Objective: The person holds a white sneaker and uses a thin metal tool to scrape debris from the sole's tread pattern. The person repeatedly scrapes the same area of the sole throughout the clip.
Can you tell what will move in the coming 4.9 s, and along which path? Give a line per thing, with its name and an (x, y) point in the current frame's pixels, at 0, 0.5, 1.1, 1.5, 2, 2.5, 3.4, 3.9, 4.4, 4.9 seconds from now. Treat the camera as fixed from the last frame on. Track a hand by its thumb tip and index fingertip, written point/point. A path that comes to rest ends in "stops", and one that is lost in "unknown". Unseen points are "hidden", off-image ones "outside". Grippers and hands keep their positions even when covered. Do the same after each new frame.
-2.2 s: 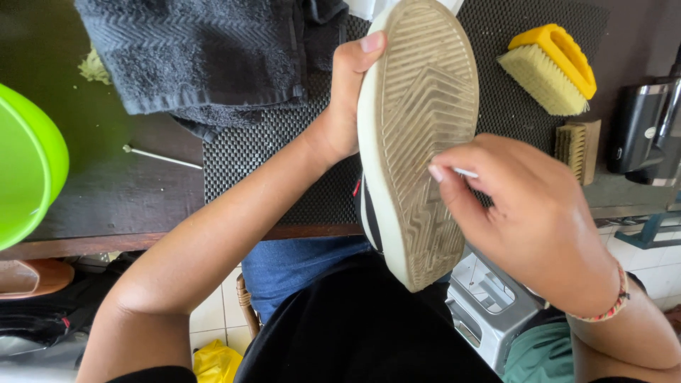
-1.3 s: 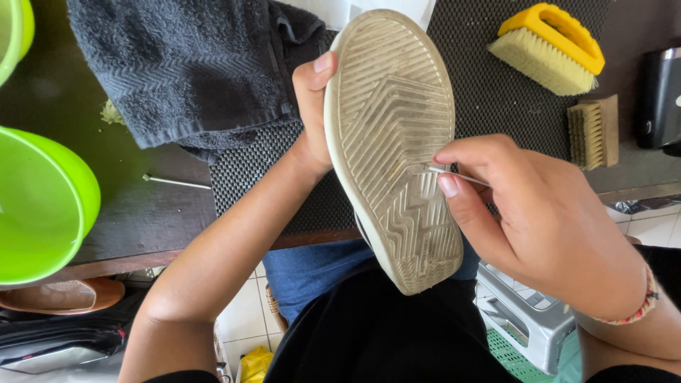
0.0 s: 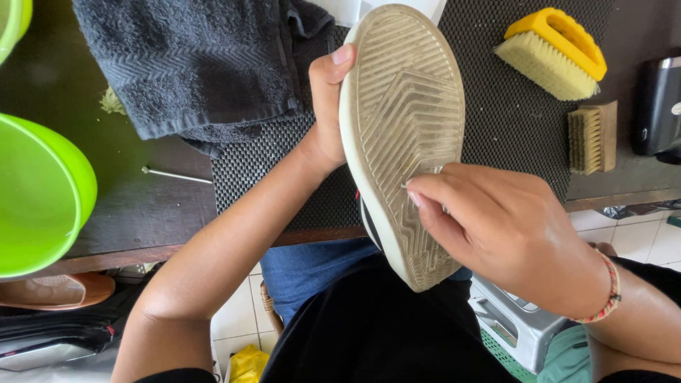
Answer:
thin metal scraping tool: (417, 186) (433, 171) (433, 170) (434, 169) (416, 200) (483, 186) (425, 164) (437, 166) (421, 159) (408, 173)
left hand: (348, 48)/(408, 49) (350, 47)/(412, 51) (350, 47)/(411, 51) (351, 46)/(415, 50) (352, 47)/(419, 51) (351, 45)/(421, 45) (353, 44)/(420, 53) (355, 45)/(423, 46) (356, 42)/(421, 46) (352, 45)/(393, 40)
right hand: (426, 192)/(424, 195) (433, 179)/(430, 177) (427, 190)/(425, 191) (433, 178)/(433, 179) (421, 206)/(421, 204) (470, 188)/(457, 185) (430, 167)/(425, 164) (425, 165)/(423, 163) (430, 158)/(430, 163) (422, 178)/(420, 180)

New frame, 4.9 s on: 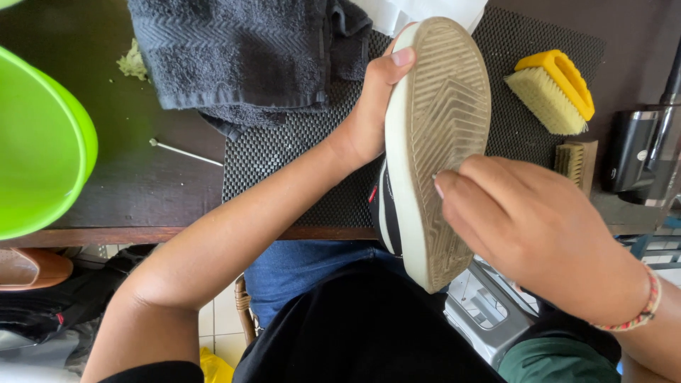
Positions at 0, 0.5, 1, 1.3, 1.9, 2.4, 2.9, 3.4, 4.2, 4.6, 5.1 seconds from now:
sneaker with white rim and tan sole: (434, 154) (435, 149) (436, 147) (436, 149) (434, 148) (434, 151) (434, 150) (433, 154) (429, 167) (422, 172) (429, 173)
thin metal scraping tool: (442, 179) hidden hidden hidden hidden hidden hidden hidden (588, 143) (528, 137) outside
left hand: (409, 50)/(444, 53) (409, 49)/(444, 50) (411, 47)/(446, 43) (410, 48)/(450, 49) (402, 50)/(460, 61) (407, 50)/(460, 51) (403, 51)/(461, 61) (402, 50)/(459, 66) (398, 53)/(458, 61) (396, 48)/(464, 65) (402, 38)/(451, 48)
right hand: (455, 185)/(454, 186) (460, 183)/(461, 191) (487, 185)/(483, 198) (478, 173)/(493, 194) (479, 194)/(475, 210) (486, 190)/(480, 200) (491, 189)/(479, 203) (490, 180)/(478, 190) (560, 149)/(551, 149) (539, 148)/(507, 118) outside

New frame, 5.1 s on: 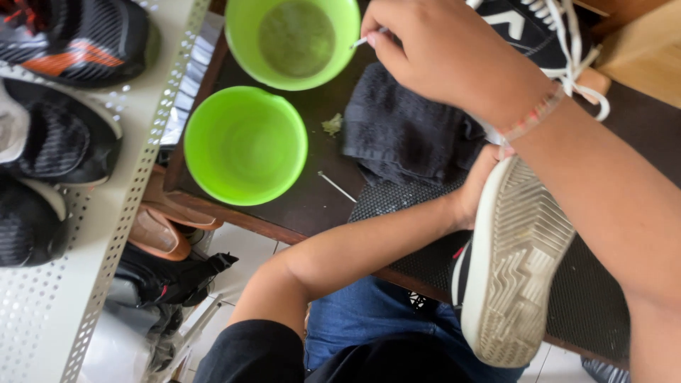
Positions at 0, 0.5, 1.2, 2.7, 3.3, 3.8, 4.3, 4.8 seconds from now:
sneaker with white rim and tan sole: (516, 253) (514, 260) (510, 225) (516, 210) (519, 211) (522, 213) stops
thin metal scraping tool: (365, 40) (329, 37) (543, 225) (536, 211) hidden hidden hidden hidden
left hand: (512, 153)/(547, 166) (507, 146)/(538, 163) (517, 130)/(546, 154) (486, 138)/(525, 146) (488, 138)/(522, 149) stops
right hand: (376, 39)/(376, 43) (334, 34)/(338, 35) (555, 228)/(555, 224) (544, 209)/(547, 213) (551, 206)/(554, 215) (540, 218)/(549, 218) (542, 212)/(553, 217) (546, 212)/(560, 219)

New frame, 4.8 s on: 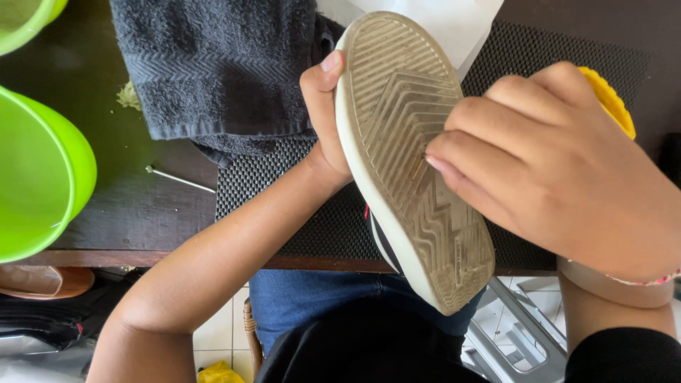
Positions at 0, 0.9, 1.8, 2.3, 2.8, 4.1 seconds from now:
right hand: (433, 157)/(455, 163) (422, 167)/(451, 178) (418, 176)/(453, 184) (420, 166)/(455, 177) (426, 161)/(461, 171) (418, 177)/(461, 187)

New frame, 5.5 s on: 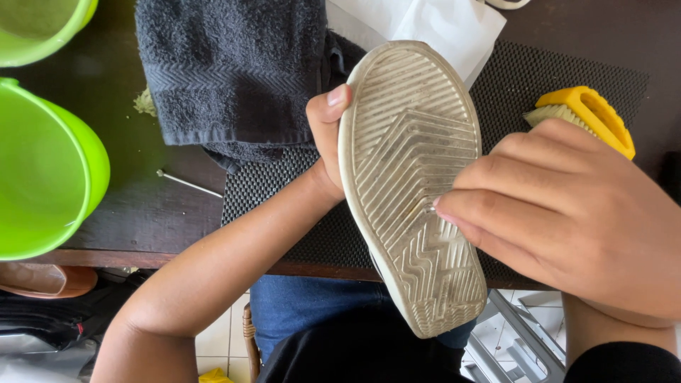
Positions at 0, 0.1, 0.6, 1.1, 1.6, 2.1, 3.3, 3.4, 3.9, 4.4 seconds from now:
right hand: (448, 214)/(446, 208) (445, 211)/(438, 205) (438, 197)/(422, 198) (442, 180)/(430, 187) (432, 197)/(425, 197) (447, 174)/(441, 180) (422, 208)/(422, 212) (420, 207)/(422, 212) (423, 200)/(433, 205) (414, 214)/(421, 216)

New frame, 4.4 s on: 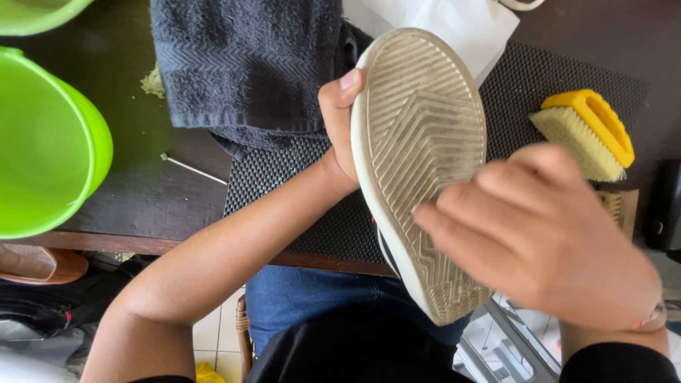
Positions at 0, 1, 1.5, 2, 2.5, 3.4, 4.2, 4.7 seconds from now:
sneaker with white rim and tan sole: (421, 177) (421, 177) (420, 175) (420, 177) (424, 180) (419, 191) (422, 197) (435, 199)
thin metal scraping tool: hidden hidden hidden hidden (462, 178) (566, 216) (564, 231) outside
left hand: (357, 71)/(414, 66) (358, 72)/(414, 66) (358, 73)/(417, 67) (359, 73)/(416, 66) (362, 76)/(421, 69) (361, 80)/(413, 67) (383, 64)/(455, 76) (375, 41)/(419, 64)
right hand: (428, 204)/(435, 206) (431, 214)/(428, 216) (441, 187)/(450, 196) (431, 209)/(446, 213) (470, 175)/(489, 190) (540, 207)/(539, 207) (551, 227)/(554, 198) outside

